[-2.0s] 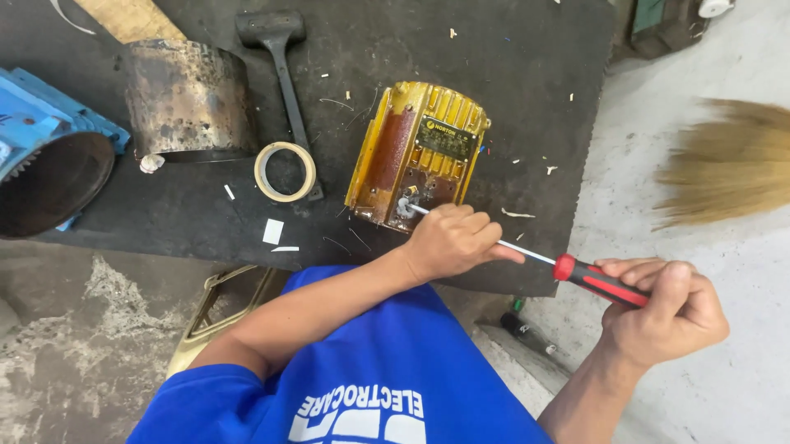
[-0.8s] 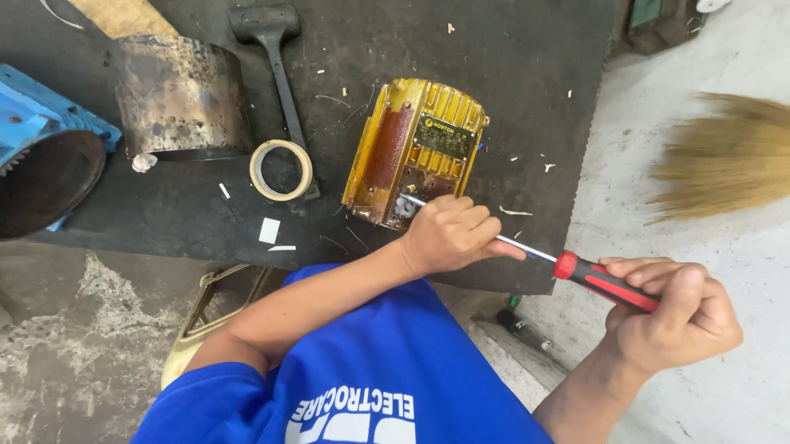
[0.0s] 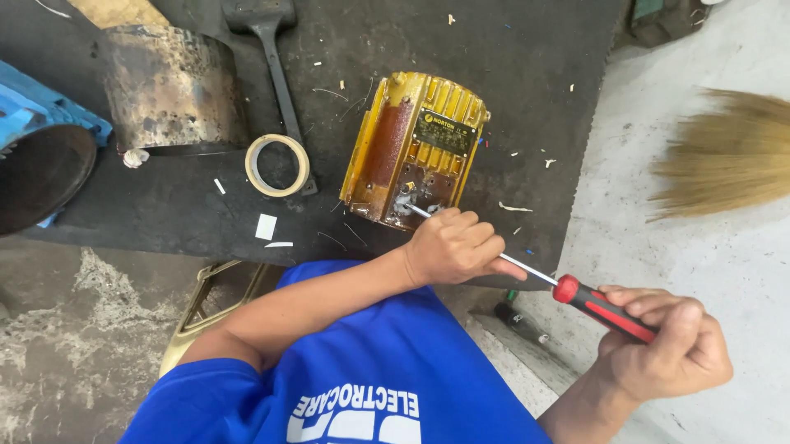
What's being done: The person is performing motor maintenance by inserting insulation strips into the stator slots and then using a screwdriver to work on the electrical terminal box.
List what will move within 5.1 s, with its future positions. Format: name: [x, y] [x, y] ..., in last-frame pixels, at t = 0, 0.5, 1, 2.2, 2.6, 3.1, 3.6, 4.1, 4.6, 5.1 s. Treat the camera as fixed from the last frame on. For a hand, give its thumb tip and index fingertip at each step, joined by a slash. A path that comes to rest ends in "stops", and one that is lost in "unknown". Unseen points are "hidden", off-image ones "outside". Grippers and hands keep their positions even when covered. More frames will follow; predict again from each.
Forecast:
red and black screwdriver: [552, 282] [551, 272] [547, 278] [542, 278] [553, 278] [529, 286] [606, 312] [512, 197] [500, 286] [500, 286]
left hand: [527, 278]/[474, 255] [524, 271]/[471, 247] [521, 272]/[469, 248] [517, 275]/[467, 251] [528, 279]/[470, 256] [500, 281]/[454, 252] [554, 309]/[526, 270] [414, 229]/[415, 211] [420, 229]/[414, 203] [405, 232]/[398, 207]
right hand: [695, 300]/[646, 327] [695, 288]/[646, 319] [683, 294]/[641, 324] [635, 291]/[614, 307] [676, 296]/[638, 306] [606, 300]/[591, 313] [760, 331]/[709, 356] [529, 226]/[526, 231] [456, 219]/[451, 209] [426, 234]/[423, 210]

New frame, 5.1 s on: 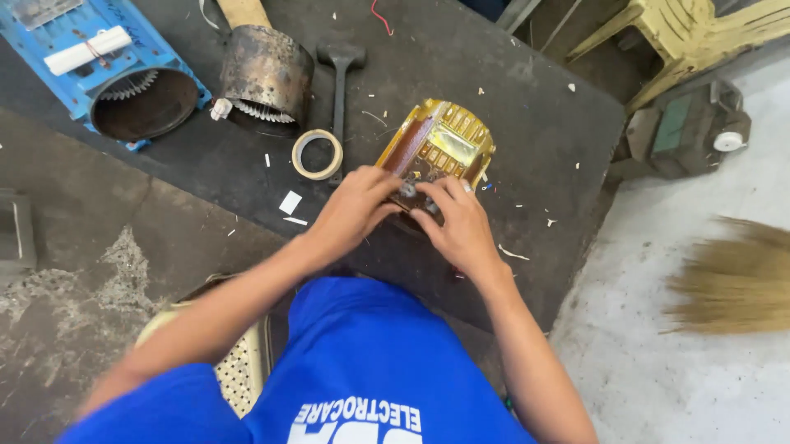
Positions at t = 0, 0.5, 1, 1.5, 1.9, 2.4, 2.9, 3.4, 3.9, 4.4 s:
left hand: [398, 214]/[396, 191] [401, 207]/[403, 191] [404, 202]/[414, 201] [410, 236]/[414, 235] [408, 209]/[408, 191] [415, 203]/[413, 196] [407, 202]/[411, 189] [403, 197]/[408, 198] [409, 213]/[403, 191] [400, 211]/[404, 193]
right hand: [414, 214]/[415, 192] [406, 220]/[410, 194] [418, 220]/[412, 194] [420, 200]/[417, 202] [421, 205]/[416, 195] [407, 234]/[416, 195] [413, 223]/[413, 197] [420, 233]/[411, 201] [421, 225]/[419, 202] [423, 225]/[413, 195]

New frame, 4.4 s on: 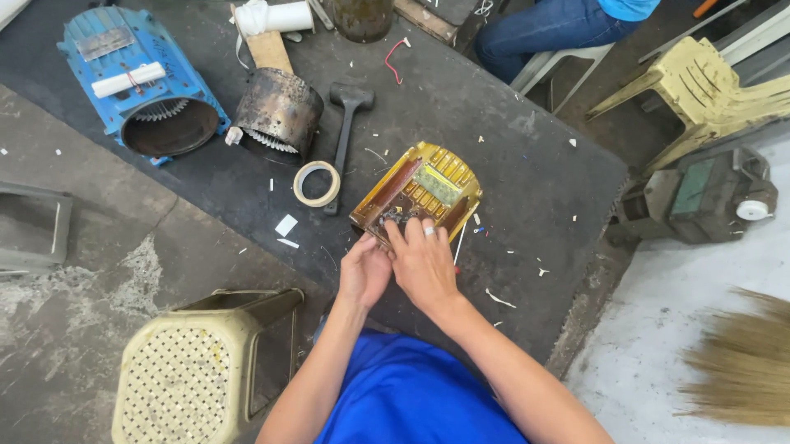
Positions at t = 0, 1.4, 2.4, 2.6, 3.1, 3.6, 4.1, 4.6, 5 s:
red and black screwdriver: [458, 257] [458, 257] [458, 257] [458, 257] [458, 257] [449, 262] [452, 247] [433, 222] [433, 222]
left hand: [377, 240]/[383, 223] [382, 223]/[387, 219] [375, 220]/[388, 214] [378, 227]/[386, 227] [393, 235]/[391, 225] [385, 231]/[379, 233] [395, 225]/[385, 227] [394, 224]/[392, 224] [373, 208]/[366, 218]
right hand: [397, 256]/[389, 225] [394, 240]/[391, 220] [393, 238]/[394, 224] [393, 239]/[401, 226] [403, 265]/[414, 268] [428, 305]/[434, 287] [448, 266]/[455, 254] [391, 239]/[402, 218] [381, 235]/[387, 222]

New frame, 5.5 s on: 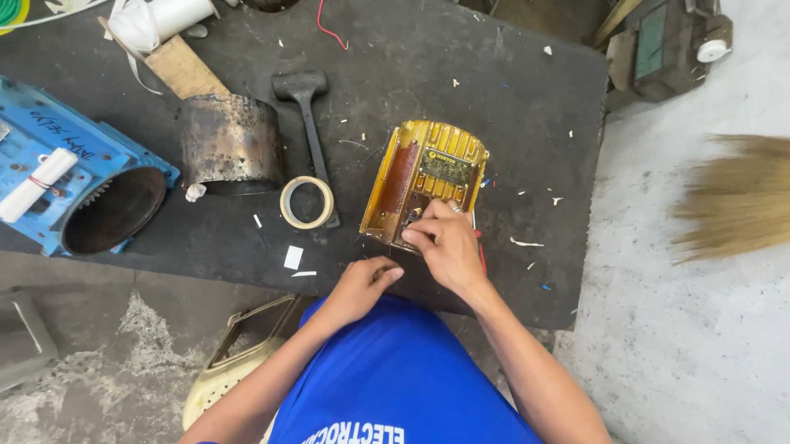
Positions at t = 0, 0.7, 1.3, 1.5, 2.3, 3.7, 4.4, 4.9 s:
red and black screwdriver: [478, 236] [478, 236] [478, 236] [478, 236] [478, 236] [581, 285] [578, 294] [557, 278]
left hand: [401, 273]/[401, 271] [401, 265]/[406, 267] [410, 241]/[407, 240] [408, 237]/[404, 241] [389, 232]/[395, 212] [371, 228]/[383, 216] [406, 224]/[414, 219] [417, 242]/[411, 223]
right hand: [401, 235]/[405, 237] [409, 220]/[414, 229] [496, 245]/[497, 251] [479, 249]/[485, 237] [468, 225]/[467, 213] [649, 330]/[672, 314] [699, 347]/[712, 312] [652, 317]/[673, 301]

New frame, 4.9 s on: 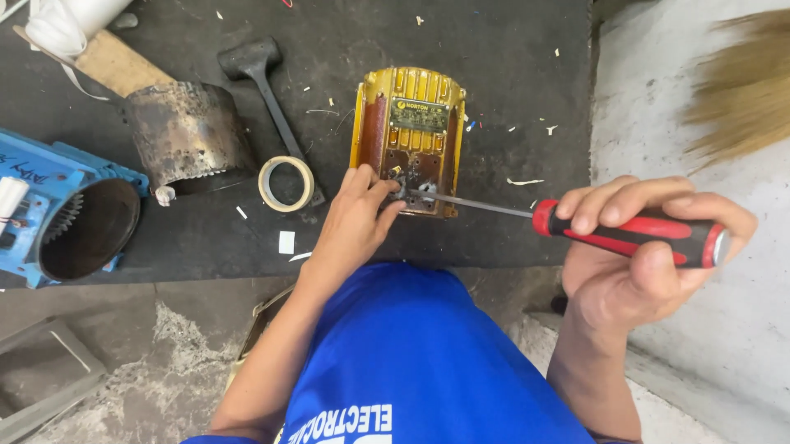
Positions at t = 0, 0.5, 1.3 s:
red and black screwdriver: [538, 216] [528, 216] [412, 351]
left hand: [405, 203]/[396, 184] [397, 189]/[398, 194] [417, 183]/[422, 199]
right hand: [658, 239]/[683, 215] [609, 268]/[631, 214] [531, 160]/[558, 110]

